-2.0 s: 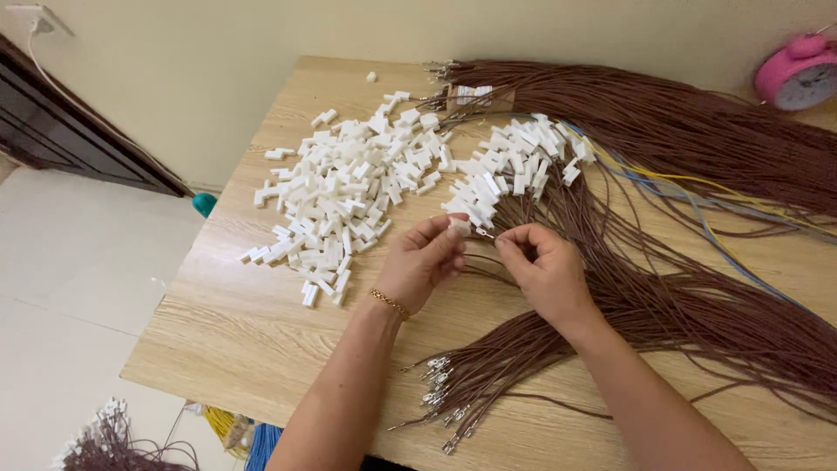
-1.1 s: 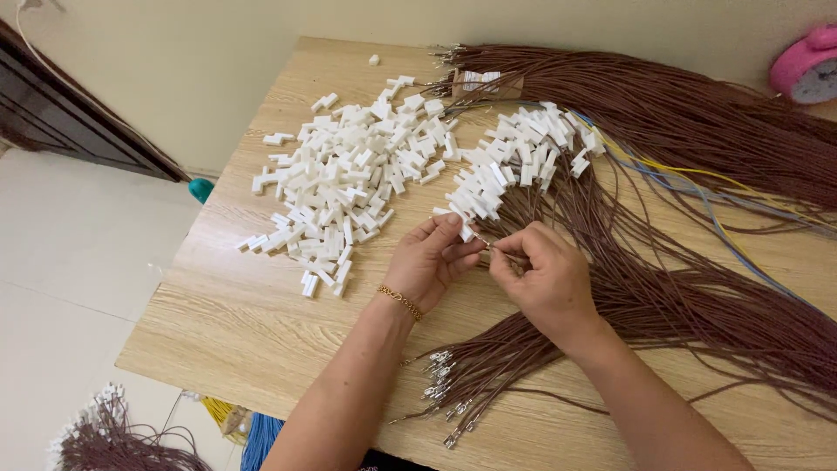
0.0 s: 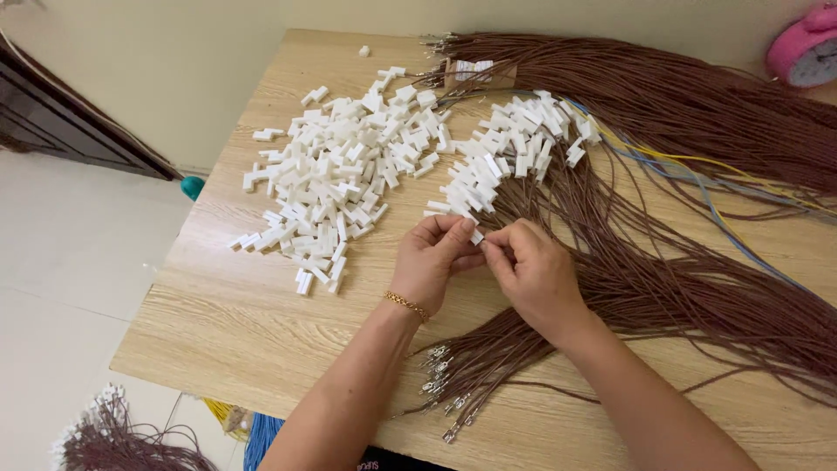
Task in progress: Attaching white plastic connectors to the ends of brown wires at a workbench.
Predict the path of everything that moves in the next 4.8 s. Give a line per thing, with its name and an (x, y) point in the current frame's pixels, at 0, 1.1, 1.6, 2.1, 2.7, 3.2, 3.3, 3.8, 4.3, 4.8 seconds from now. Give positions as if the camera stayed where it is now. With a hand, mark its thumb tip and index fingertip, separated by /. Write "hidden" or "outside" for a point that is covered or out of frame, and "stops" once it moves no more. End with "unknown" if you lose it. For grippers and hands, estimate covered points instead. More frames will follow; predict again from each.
white plastic connector: (472, 233) (417, 271) (417, 271) (417, 271) hidden hidden hidden hidden hidden hidden
white plastic connector: hidden hidden (322, 291) (340, 278) (457, 223) (460, 222) (457, 221) (464, 219) (468, 220) (479, 226)
brown wire with metal terminal: (489, 242) (462, 268) (462, 268) (462, 268) hidden hidden hidden hidden hidden hidden
brown wire with metal terminal: hidden (462, 334) (487, 296) (475, 246) (492, 239) (490, 243) (489, 246) (493, 242) stops
left hand: (464, 225)/(464, 226) (397, 252)/(396, 236) (339, 294)/(321, 279) (356, 276)/(345, 270) (442, 211)/(465, 202) (454, 221)/(468, 205) (450, 217)/(463, 206) (458, 219)/(465, 206) (461, 220)/(469, 206) (473, 228)/(479, 211)
right hand: (486, 247)/(496, 245) (463, 349)/(461, 331) (487, 306)/(489, 308) (487, 259)/(481, 251) (500, 247)/(504, 241) (495, 251)/(506, 245) (492, 254)/(505, 249) (496, 252)/(510, 248) stops

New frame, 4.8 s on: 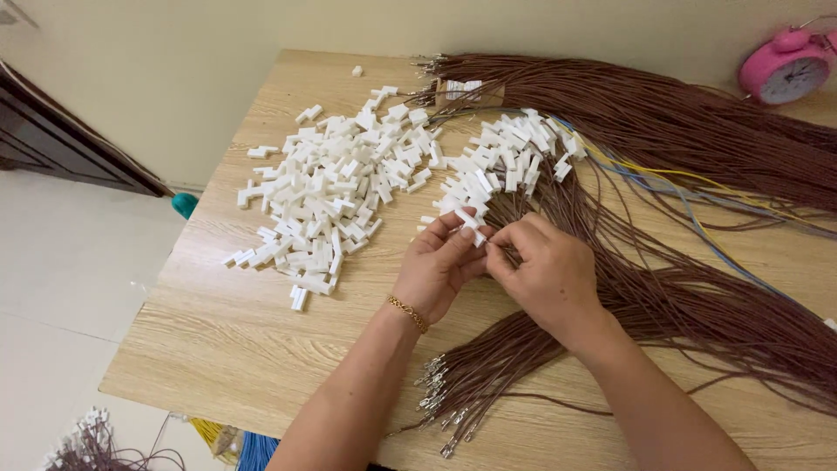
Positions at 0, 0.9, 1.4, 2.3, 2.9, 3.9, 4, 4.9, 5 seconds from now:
white plastic connector: (471, 228) (412, 271) (412, 271) hidden hidden hidden hidden hidden hidden
white plastic connector: hidden hidden (294, 281) (448, 218) (449, 225) (446, 227) stops
brown wire with metal terminal: (490, 242) (452, 269) (452, 269) hidden hidden hidden hidden hidden hidden
small bunch of brown wires: hidden hidden (456, 324) (494, 232) (507, 231) (505, 242) stops
left hand: (465, 230)/(470, 213) (339, 251)/(317, 231) (300, 286)/(289, 276) (446, 226)/(447, 193) (444, 233)/(444, 212) (433, 219)/(444, 217) (433, 219)/(445, 219) (431, 218)/(441, 215) (427, 215)/(439, 214)
right hand: (491, 249)/(502, 245) (478, 291)/(480, 275) (464, 331)/(468, 321) (485, 239)/(479, 239) (491, 239)/(497, 240) (487, 245)/(504, 249) stops

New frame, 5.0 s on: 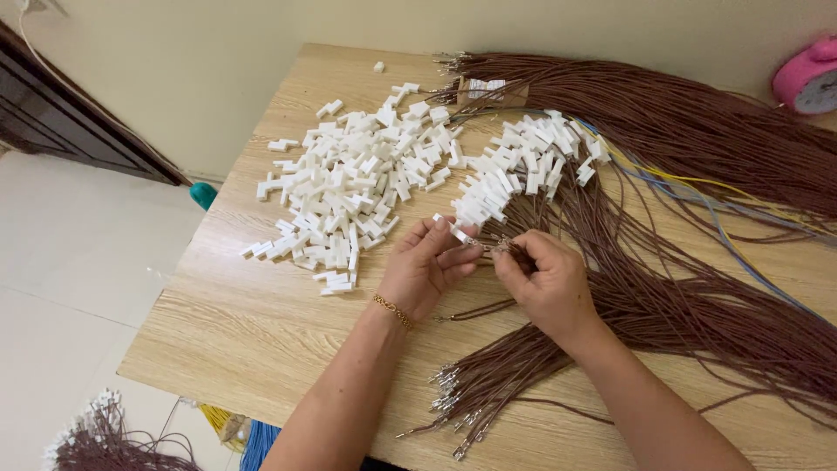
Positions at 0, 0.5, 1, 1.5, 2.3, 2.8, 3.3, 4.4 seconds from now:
white plastic connector: (454, 229) (456, 235) (460, 237) (480, 233) hidden hidden hidden hidden
white plastic connector: hidden hidden hidden (334, 274) (340, 268) (460, 222) (455, 231) (475, 251)
small bunch of brown wires: (518, 255) (514, 256) (510, 254) (518, 239) (529, 238) (522, 236) (525, 240) (514, 247)
left hand: (438, 222)/(450, 221) (442, 221)/(447, 234) (453, 226)/(449, 234) (472, 225)/(470, 229) (352, 274)/(346, 262) (451, 221)/(460, 211) (453, 228)/(463, 223) (467, 244)/(477, 239)
right hand: (499, 255)/(511, 259) (498, 259)/(510, 262) (494, 257)/(505, 260) (504, 235)/(504, 239) (510, 238)/(517, 237) (504, 243)/(497, 238) (504, 246)/(509, 253) (496, 252)/(505, 265)

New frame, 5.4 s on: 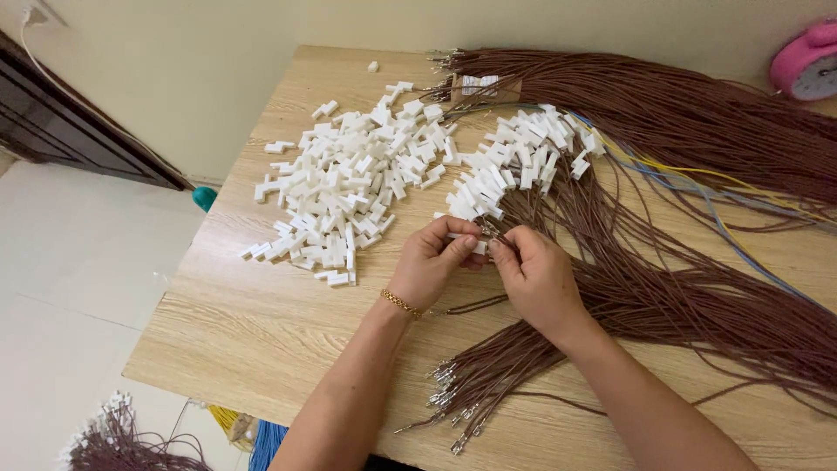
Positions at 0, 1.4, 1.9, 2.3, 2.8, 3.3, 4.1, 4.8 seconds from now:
white plastic connector: (335, 277) (335, 277) (335, 279) (325, 273) (453, 238) (449, 233) (461, 238) hidden
small bunch of brown wires: (502, 238) (542, 219) (512, 244) (518, 236) (519, 242) (512, 249) (509, 251) (532, 217)
left hand: (472, 238)/(477, 235) (440, 228)/(431, 202) (338, 288)/(329, 272) (337, 283)/(327, 263) (457, 243)/(462, 228) (451, 234)/(457, 207) (462, 242)/(464, 224) (394, 239)/(376, 220)
right hand: (495, 244)/(505, 250) (527, 222)/(527, 212) (494, 252)/(499, 245) (500, 242)/(498, 240) (498, 249)/(501, 246) (493, 256)/(496, 257) (489, 256)/(496, 253) (520, 227)/(511, 225)

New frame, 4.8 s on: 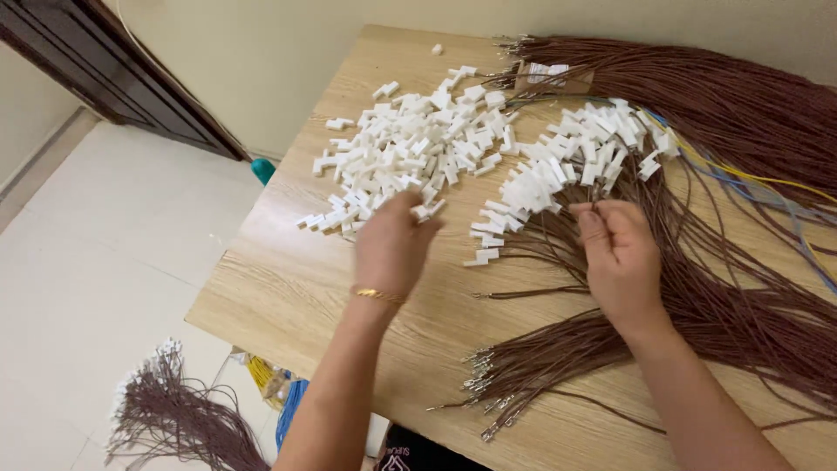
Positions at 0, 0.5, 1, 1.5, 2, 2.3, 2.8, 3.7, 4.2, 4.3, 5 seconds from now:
white plastic connector: hidden (391, 238) (505, 213) (523, 225) (506, 224) (506, 229) (509, 241) (520, 239) hidden hidden hidden
white plastic connector: hidden hidden (407, 260) (407, 260) (407, 260) (407, 260) (407, 260) (407, 260) (397, 255) (403, 259) (537, 229)
small bunch of brown wires: (596, 209) (586, 229) (579, 237) (579, 243) (572, 245) (573, 243) (574, 247) (564, 249) (581, 209) (571, 217) (578, 240)
left hand: (446, 221)/(430, 200) (397, 242)/(387, 234) (501, 216)/(508, 206) (507, 227)/(525, 213) (498, 221)/(517, 219) (504, 229)/(517, 229) (508, 238)/(515, 240) (523, 236)/(530, 248) (420, 258)/(389, 247) (425, 264)/(394, 250) (514, 225)/(524, 221)
right hand: (582, 219)/(572, 217) (567, 228)/(568, 222) (560, 237)/(560, 231) (556, 242)/(563, 243) (553, 245)/(558, 246) (556, 244)/(561, 250) (551, 253)/(554, 260) (546, 250)/(549, 256) (574, 210)/(565, 206) (565, 223)/(564, 215) (553, 241)/(554, 234)

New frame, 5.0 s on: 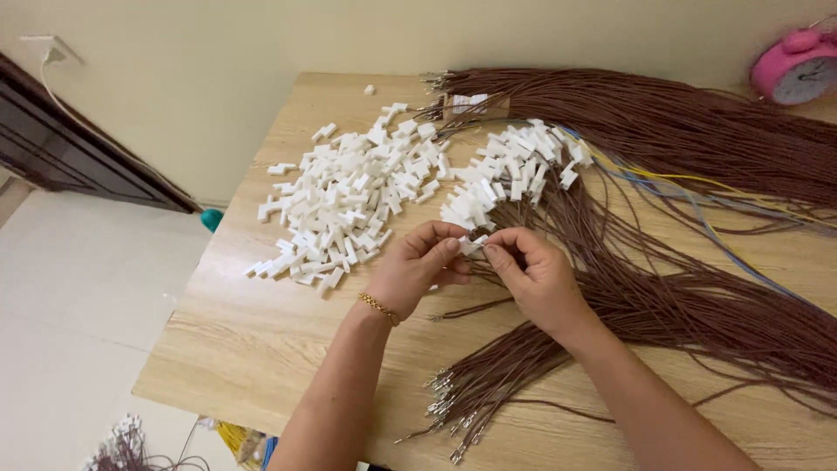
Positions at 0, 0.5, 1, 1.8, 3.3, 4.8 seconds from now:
white plastic connector: (472, 245) (461, 240) (458, 243) (475, 241) (444, 235) (466, 237)
small bunch of brown wires: (510, 250) (509, 243) (512, 242) (508, 246) (496, 260) (495, 250)
left hand: (454, 243)/(464, 238) (444, 241)/(457, 230) (446, 244)/(456, 228) (453, 244)/(468, 236) (444, 240)/(440, 206) (466, 240)/(467, 213)

